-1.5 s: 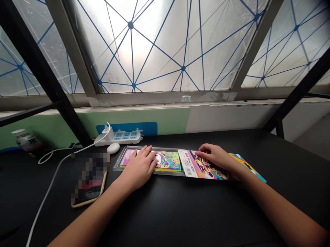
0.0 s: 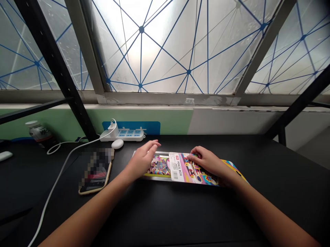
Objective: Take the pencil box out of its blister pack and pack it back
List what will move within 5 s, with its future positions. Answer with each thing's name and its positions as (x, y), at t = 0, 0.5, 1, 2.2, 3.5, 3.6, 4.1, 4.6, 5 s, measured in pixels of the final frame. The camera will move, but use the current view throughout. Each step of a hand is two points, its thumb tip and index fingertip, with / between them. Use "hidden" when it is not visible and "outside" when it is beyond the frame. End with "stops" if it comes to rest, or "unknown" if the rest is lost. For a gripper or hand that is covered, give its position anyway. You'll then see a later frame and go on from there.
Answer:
colorful cartoon pencil box: (166, 167) (160, 166) hidden (162, 158) (163, 159) (164, 159) (164, 156) (164, 157) (167, 165)
clear plastic blister tray: (168, 168) (161, 168) hidden (162, 155) (165, 159) (165, 159) (166, 156) (166, 156) (167, 166)
printed cardboard backing card: (206, 170) (198, 168) (167, 166) (168, 169) (165, 173) (166, 172) (168, 146) (168, 152) (171, 155)
left hand: (157, 146)/(161, 148) (133, 131)/(144, 139) (143, 138)/(148, 142) (164, 169)/(159, 152) (158, 171)/(162, 146) (158, 170)/(163, 146) (165, 165)/(161, 141) (160, 163)/(155, 155) (164, 164)/(155, 161)
right hand: (188, 156)/(192, 157) (182, 161)/(182, 153) (147, 157)/(149, 144) (177, 168)/(167, 161) (172, 171)/(166, 149) (173, 170)/(167, 148) (171, 166)/(174, 148) (174, 161)/(170, 151) (172, 166)/(167, 160)

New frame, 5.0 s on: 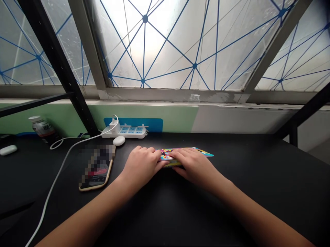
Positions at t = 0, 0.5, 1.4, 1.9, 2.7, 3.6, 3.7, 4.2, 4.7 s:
colorful cartoon pencil box: (169, 164) (165, 163) (158, 161) (155, 156) (162, 156) (163, 153) stops
clear plastic blister tray: (170, 165) (164, 167) (155, 170) (123, 161) (164, 160) (165, 159) (167, 159) (169, 156) (166, 155)
printed cardboard backing card: (174, 154) (172, 157) (198, 159) (198, 156) (226, 163) (206, 208) (194, 212) (171, 187) (168, 184)
left hand: (166, 163)/(157, 160) (169, 172)/(163, 144) (168, 173)/(161, 145) (170, 166)/(164, 144) (164, 163)/(161, 148) (160, 153)/(162, 150) (161, 153)/(163, 151) (161, 155)/(162, 150) (160, 155)/(161, 149)
right hand: (175, 166)/(169, 159) (166, 181)/(159, 157) (200, 176)/(190, 158) (159, 180)/(156, 152) (198, 165)/(184, 153) (175, 226)/(153, 207) (154, 240)/(139, 216) (139, 207)/(131, 185) (144, 209)/(135, 188)

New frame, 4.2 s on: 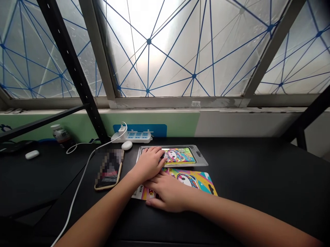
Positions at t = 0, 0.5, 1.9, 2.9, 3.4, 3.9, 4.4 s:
colorful cartoon pencil box: (169, 156) (168, 155) (168, 156) (165, 150) (171, 169) (172, 185) (179, 186)
left hand: (166, 158)/(166, 153) (165, 157)/(166, 152) (167, 176)/(167, 153) (152, 152)/(150, 142) (146, 174)/(150, 167) (151, 198)/(147, 175) (153, 200)/(143, 165)
right hand: (148, 204)/(140, 184) (152, 205)/(143, 187) (177, 160)/(178, 151) (178, 157)/(180, 146) (198, 177)/(191, 172) (194, 208)/(192, 183) (201, 178)/(199, 175)

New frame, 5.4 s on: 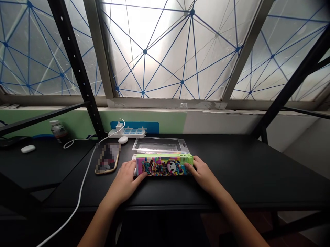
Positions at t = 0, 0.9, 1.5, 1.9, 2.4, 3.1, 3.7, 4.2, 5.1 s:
colorful cartoon pencil box: (165, 166) (164, 165) (163, 164) (162, 164) (162, 164) (167, 169) (167, 166) (169, 162) (159, 145)
left hand: (145, 172)/(142, 162) (146, 173)/(140, 158) (145, 173)/(135, 152) (144, 173)/(134, 150) (140, 166)/(143, 159) (143, 173)/(143, 158) (136, 163)/(142, 159) (142, 159)/(135, 146) (154, 144)/(149, 139)
right hand: (186, 163)/(183, 163) (184, 160)/(186, 164) (165, 161)/(163, 158) (159, 158)/(159, 158) (159, 154)/(158, 154) (179, 209)/(171, 180) (192, 174)/(188, 158) (189, 172)/(189, 153) (173, 148)/(172, 142)

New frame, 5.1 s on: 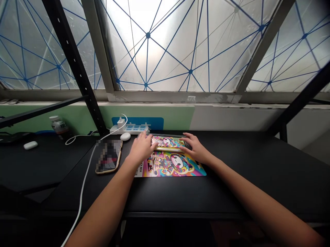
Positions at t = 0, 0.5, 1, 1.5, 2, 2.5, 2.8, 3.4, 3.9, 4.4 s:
colorful cartoon pencil box: (164, 143) (160, 142) (158, 141) (156, 144) (156, 146) (158, 148) (157, 148) (158, 149) (169, 154) (169, 154)
clear plastic blister tray: (167, 145) (161, 143) (160, 142) (157, 145) (158, 148) (161, 151) (160, 151) (161, 151) (172, 156) (170, 156)
printed cardboard backing card: (170, 164) (168, 165) (176, 173) (187, 183) (208, 154) (215, 157) (218, 156) (215, 156) (209, 158) (210, 157)
left hand: (158, 142)/(153, 136) (164, 141)/(161, 137) (164, 142)/(159, 136) (162, 140)/(157, 141) (162, 145)/(159, 143) (164, 148)/(166, 143) (164, 148)/(166, 143) (169, 151)/(167, 143) (164, 133)/(166, 133) (142, 126)/(153, 132)
right hand: (180, 147)/(179, 140) (165, 179)/(158, 163) (168, 166)/(167, 160) (173, 161)/(180, 160) (194, 141)/(199, 147) (191, 145)/(194, 147) (194, 144)/(198, 147) (190, 143)/(195, 147) (185, 145)/(188, 148) (186, 151)/(186, 145)

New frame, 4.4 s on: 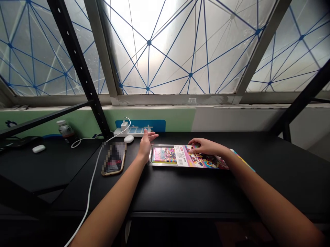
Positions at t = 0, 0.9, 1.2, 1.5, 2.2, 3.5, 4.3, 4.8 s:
colorful cartoon pencil box: (171, 156) hidden hidden hidden hidden (164, 150) (165, 153) (167, 154)
clear plastic blister tray: (173, 157) hidden hidden hidden hidden (165, 151) (167, 153) (168, 155)
printed cardboard backing card: (211, 158) (180, 156) (180, 155) (180, 155) (179, 155) (164, 160) (167, 165) (168, 165)
left hand: (145, 129)/(155, 134) (152, 139)/(153, 135) (153, 145)/(153, 135) (153, 144)/(152, 136) (153, 137)/(150, 136) (158, 137)/(157, 141) (167, 158)/(164, 147) (172, 155)/(166, 148)
right hand: (188, 152)/(188, 147) (191, 146)/(192, 146) (188, 146)/(188, 148) (188, 146)/(189, 148) (187, 146)/(191, 148) (183, 158)/(178, 150) (176, 161)/(174, 149) (176, 161)/(174, 149)

